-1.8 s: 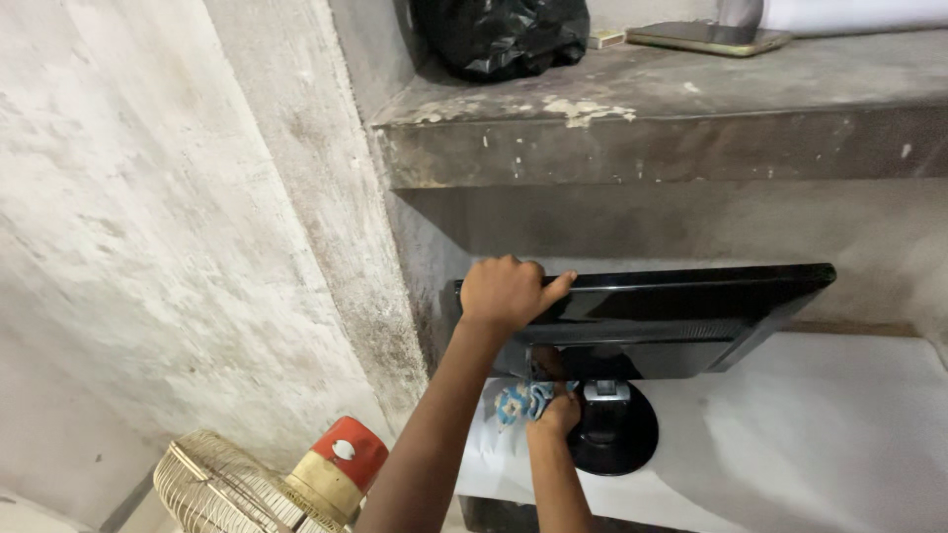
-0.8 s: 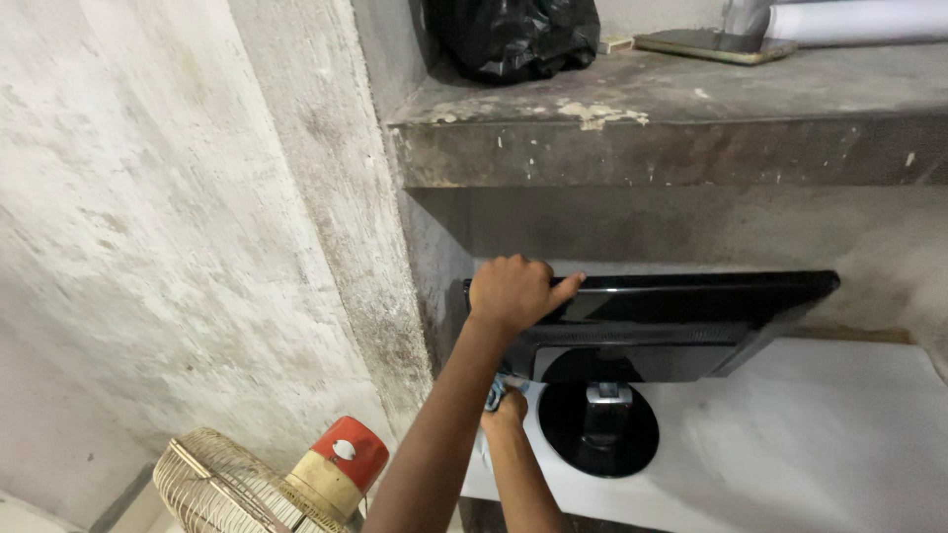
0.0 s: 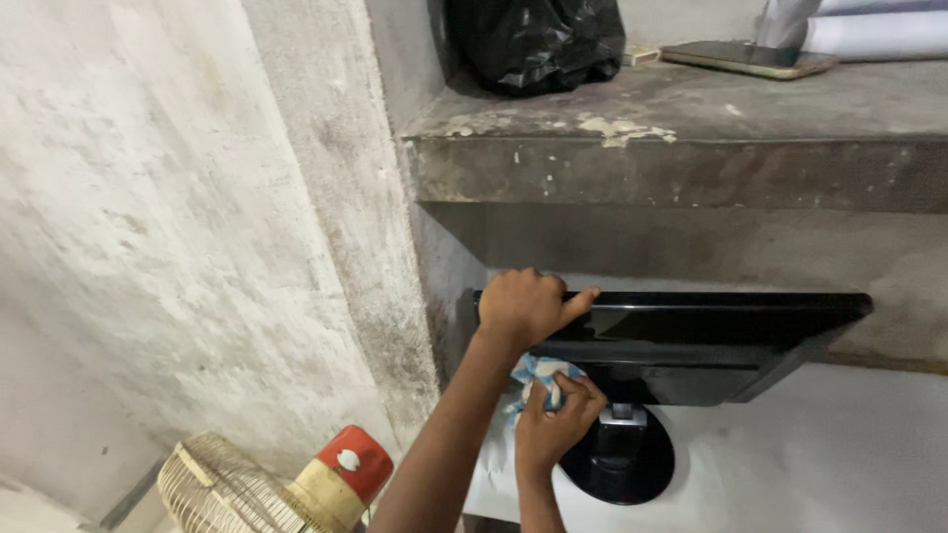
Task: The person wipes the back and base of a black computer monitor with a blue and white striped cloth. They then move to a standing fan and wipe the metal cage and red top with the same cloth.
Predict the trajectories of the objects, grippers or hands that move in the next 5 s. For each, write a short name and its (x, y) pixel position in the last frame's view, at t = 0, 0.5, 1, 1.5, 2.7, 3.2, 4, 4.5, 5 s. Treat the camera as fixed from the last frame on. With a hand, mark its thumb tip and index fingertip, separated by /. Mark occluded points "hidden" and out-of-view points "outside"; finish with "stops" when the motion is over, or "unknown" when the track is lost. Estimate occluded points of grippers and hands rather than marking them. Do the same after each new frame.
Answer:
blue and white striped cloth: (542, 381) (721, 392) (671, 363) (740, 384) (595, 352) (661, 353) (698, 344) (826, 299) (667, 287)
black computer monitor: (659, 348) (652, 344) (648, 339) (638, 344) (633, 340) (635, 342) (630, 343) (634, 347) (636, 338)
left hand: (598, 294)/(549, 310) (593, 294)/(546, 304) (590, 295)/(543, 307) (587, 293)/(542, 308) (579, 288)/(541, 295) (589, 287)/(546, 295) (585, 287)/(542, 297) (588, 287)/(545, 295) (569, 273)/(538, 290)
right hand: (540, 386)/(555, 382) (726, 386)/(755, 385) (611, 372)/(618, 349) (743, 384)/(770, 371) (559, 376)/(550, 348) (615, 375)/(622, 344) (658, 360)/(679, 322) (772, 311)/(787, 280) (603, 309)/(614, 272)

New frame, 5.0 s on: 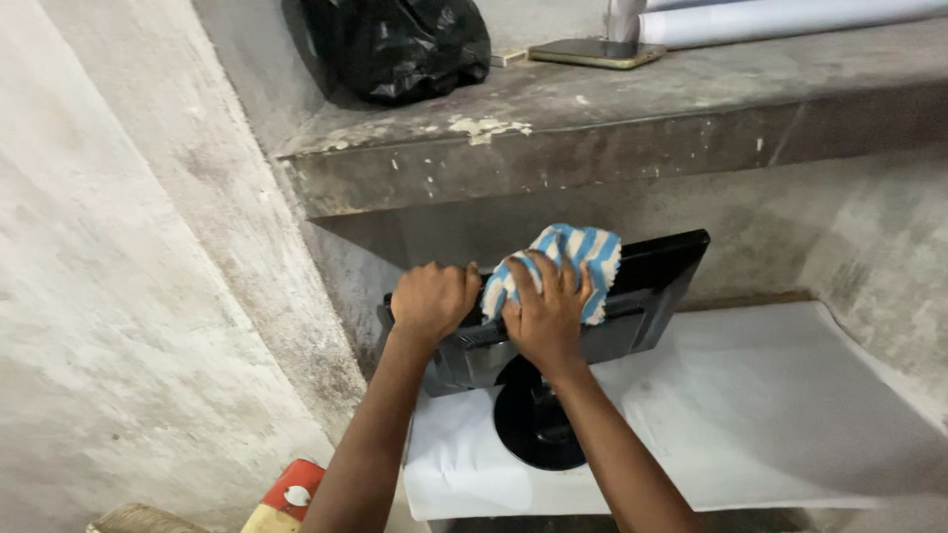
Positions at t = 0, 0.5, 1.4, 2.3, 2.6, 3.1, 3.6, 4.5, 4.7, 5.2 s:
blue and white striped cloth: (560, 266) (570, 269) (481, 330) (529, 369) (539, 350) (582, 353) (619, 342) (564, 351) (558, 354) (529, 370)
right hand: (511, 297)/(512, 261) (528, 301)/(528, 262) (452, 364)/(438, 340) (511, 389)/(496, 377) (519, 368)/(512, 351) (560, 366)/(558, 358) (602, 357)/(601, 348) (557, 357)/(569, 343) (532, 363)/(535, 352) (507, 387)/(506, 369)

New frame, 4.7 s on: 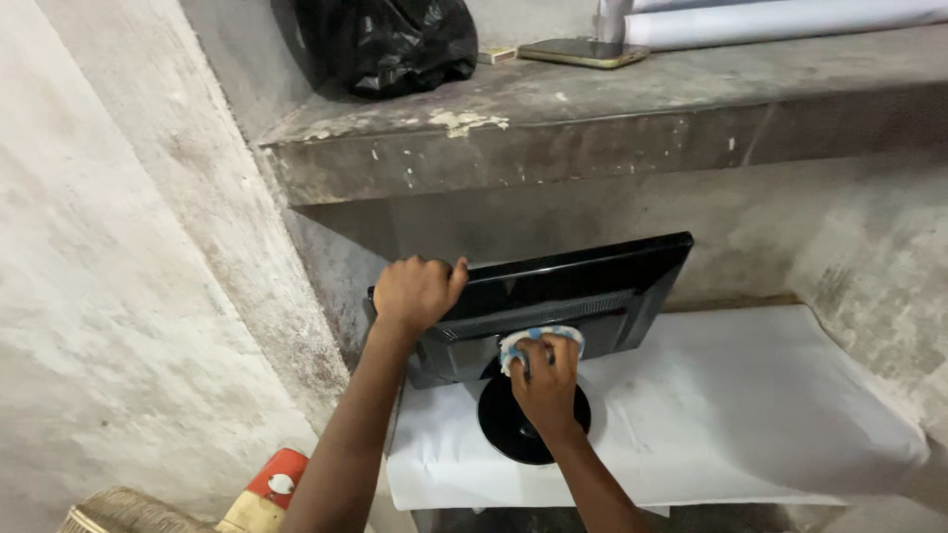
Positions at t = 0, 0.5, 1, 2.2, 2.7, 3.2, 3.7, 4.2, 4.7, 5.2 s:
blue and white striped cloth: (541, 345) (512, 361) (482, 375) (453, 395) (457, 396) (471, 380) (558, 348) (520, 347) (610, 244) (607, 267)
right hand: (515, 354)/(518, 343) (491, 378)/(489, 360) (466, 387)/(461, 372) (441, 407)/(431, 393) (473, 382)/(484, 375) (498, 366)/(503, 358) (570, 338)/(586, 334) (510, 351)/(523, 334) (568, 246)/(574, 229) (566, 262)/(574, 247)

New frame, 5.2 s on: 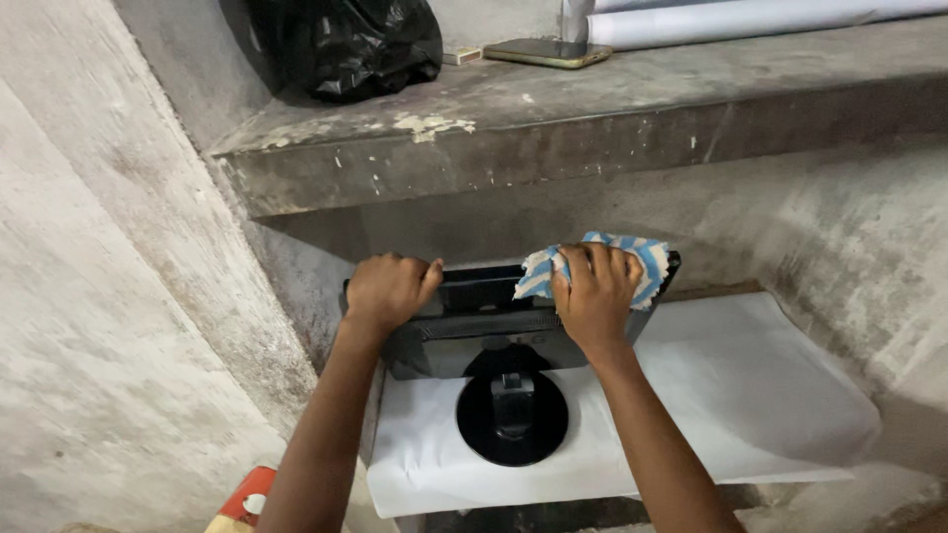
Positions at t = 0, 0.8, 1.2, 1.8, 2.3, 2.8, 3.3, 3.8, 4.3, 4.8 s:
blue and white striped cloth: (595, 266) (616, 259) (647, 251) (657, 322) (670, 313) (679, 295) (630, 250) (616, 253) (560, 264) (697, 258)
black computer monitor: (507, 320) (509, 316) (513, 319) (510, 316) (517, 314) (516, 314) (516, 316) (519, 313) (530, 312) (531, 307)
left hand: (438, 262)/(418, 282) (548, 253)/(530, 261) (553, 257)/(531, 276) (550, 254)/(532, 272) (553, 255)/(539, 271) (553, 253)/(536, 272) (550, 255)/(535, 266) (474, 259)/(442, 279) (474, 254)/(452, 282) (475, 249)/(456, 277)
right hand: (555, 263)/(562, 248) (568, 282)/(576, 250) (630, 262)/(640, 240) (659, 315)/(650, 311) (669, 309)/(658, 305) (674, 290)/(665, 285) (574, 252)/(577, 240) (575, 251)/(578, 240) (517, 263)/(524, 253) (684, 260)/(689, 249)

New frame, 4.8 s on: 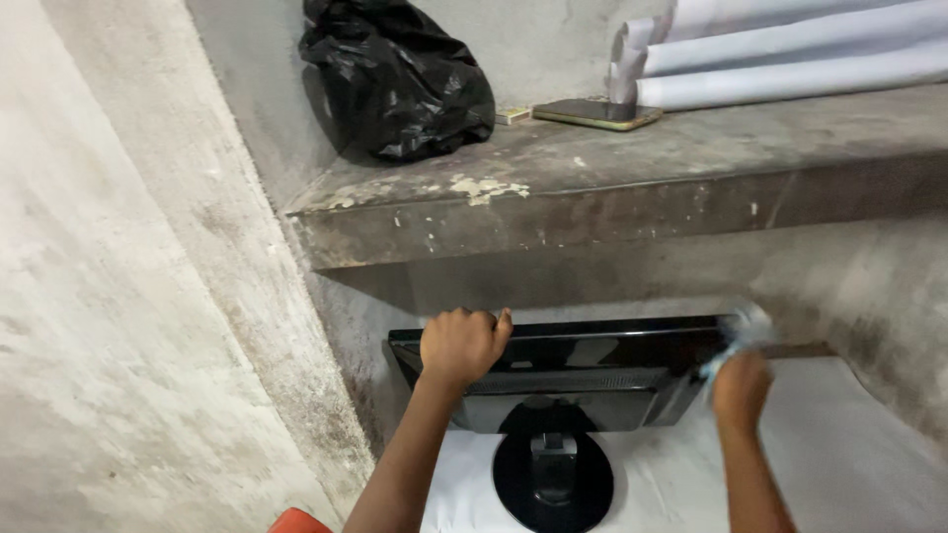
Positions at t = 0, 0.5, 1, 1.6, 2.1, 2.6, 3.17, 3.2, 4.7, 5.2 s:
blue and white striped cloth: (739, 339) (688, 430) (734, 361) (568, 313) (585, 333) (489, 334) (703, 334) (701, 335) (485, 402) (557, 418)
left hand: (507, 312)/(486, 336) (504, 315)/(483, 344) (500, 320)/(481, 353) (504, 316)/(486, 340) (439, 320)/(419, 351) (423, 308)/(423, 320) (429, 311)/(419, 331) (429, 311)/(417, 330) (428, 308)/(422, 330) (448, 317)/(435, 329)
right hand: (725, 340)/(730, 327) (698, 424)/(686, 419) (734, 365)/(739, 355) (529, 337)/(523, 302) (532, 336)/(556, 298) (440, 347)/(462, 319) (665, 339)/(681, 309) (669, 341)/(685, 311) (460, 417)/(461, 398) (525, 431)/(531, 413)

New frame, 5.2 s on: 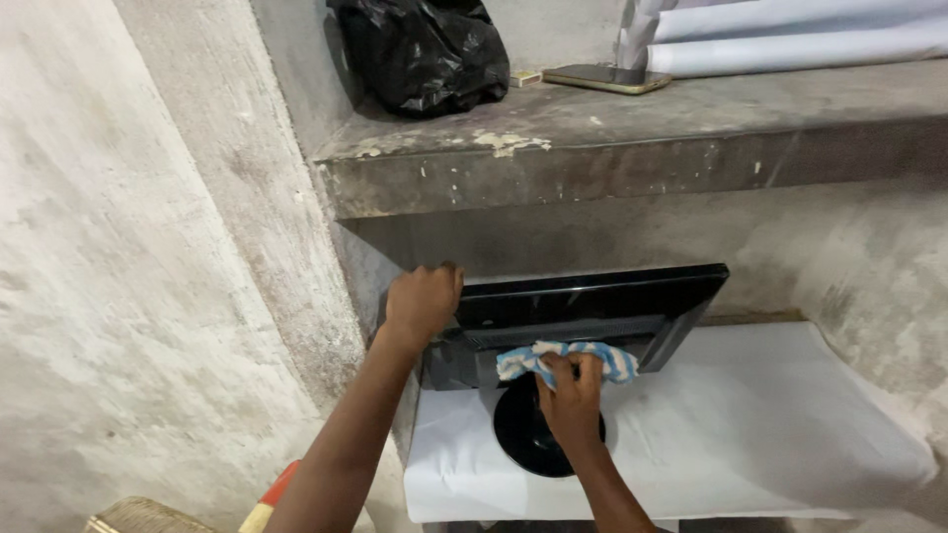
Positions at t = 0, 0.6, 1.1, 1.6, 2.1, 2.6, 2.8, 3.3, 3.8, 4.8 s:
blue and white striped cloth: (567, 361) (628, 339) (563, 360) (504, 365) (613, 356) (653, 344) (663, 320) (536, 392) (542, 370) (549, 386)
left hand: (461, 270)/(447, 284) (576, 294)/(535, 288) (576, 293)/(532, 288) (576, 296)/(532, 295) (577, 299)/(525, 295) (572, 303)/(520, 297) (574, 302)/(521, 295) (576, 301)/(524, 291) (578, 305)/(529, 290) (572, 306)/(520, 300)
right hand: (537, 376)/(543, 358) (609, 345)/(625, 335) (546, 371)/(554, 355) (465, 382)/(471, 367) (602, 355)/(621, 347) (656, 336)/(670, 327) (665, 322)/(681, 315) (515, 402)/(518, 386) (508, 375)/(517, 365) (543, 393)/(539, 382)

